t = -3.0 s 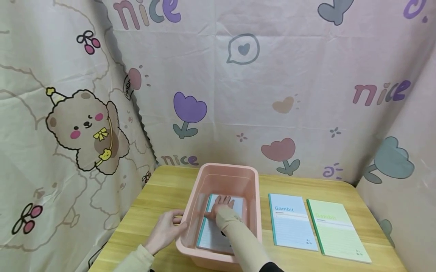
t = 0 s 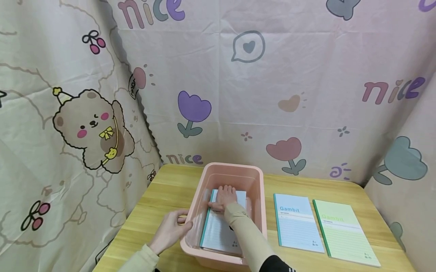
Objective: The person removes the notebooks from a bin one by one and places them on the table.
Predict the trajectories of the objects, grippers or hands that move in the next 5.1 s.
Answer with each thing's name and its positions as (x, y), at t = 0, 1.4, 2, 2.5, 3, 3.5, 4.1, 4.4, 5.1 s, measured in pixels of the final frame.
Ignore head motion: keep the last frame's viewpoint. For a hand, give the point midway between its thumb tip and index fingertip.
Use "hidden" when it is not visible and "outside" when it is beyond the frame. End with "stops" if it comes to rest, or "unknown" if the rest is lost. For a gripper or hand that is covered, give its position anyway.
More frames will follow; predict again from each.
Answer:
light blue notebook: (224, 221) (229, 207) (237, 188) (283, 187) (320, 213) (318, 235) (312, 247) (311, 251) (309, 254)
right hand: (209, 200) (204, 183) (214, 158) (257, 159) (286, 193) (285, 211) (280, 222) (280, 223) (280, 228)

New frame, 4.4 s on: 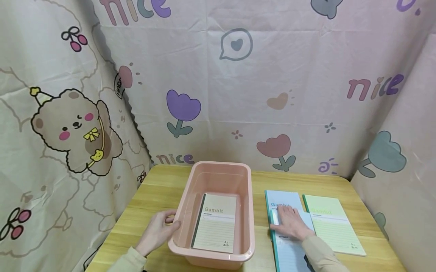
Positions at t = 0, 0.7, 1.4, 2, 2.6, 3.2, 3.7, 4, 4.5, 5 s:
light blue notebook: (297, 246) (295, 250) (289, 256) stops
right hand: (271, 219) (271, 225) (263, 209) (238, 184) (205, 190) (197, 203) (200, 198) (200, 202) (203, 208) (203, 210)

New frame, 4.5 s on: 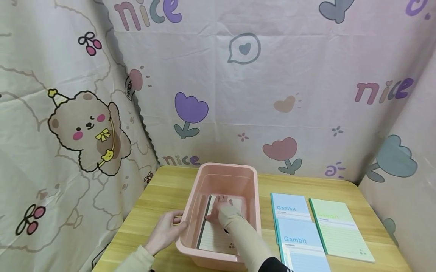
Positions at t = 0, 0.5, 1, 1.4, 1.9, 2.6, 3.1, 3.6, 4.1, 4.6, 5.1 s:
beige notebook with dark spine: (220, 224) (220, 225) (220, 224) (219, 224) (223, 221) (226, 216) (226, 212) (228, 204) (232, 194) (254, 192) (305, 211)
right hand: (209, 209) (209, 211) (208, 213) (206, 210) (206, 204) (207, 198) (206, 191) (207, 180) (211, 170) (230, 167) (280, 185)

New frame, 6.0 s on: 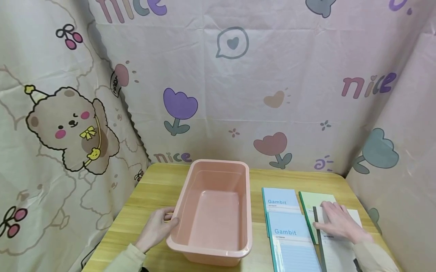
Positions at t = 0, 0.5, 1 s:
beige notebook with dark spine: (343, 242) (344, 249) (339, 251)

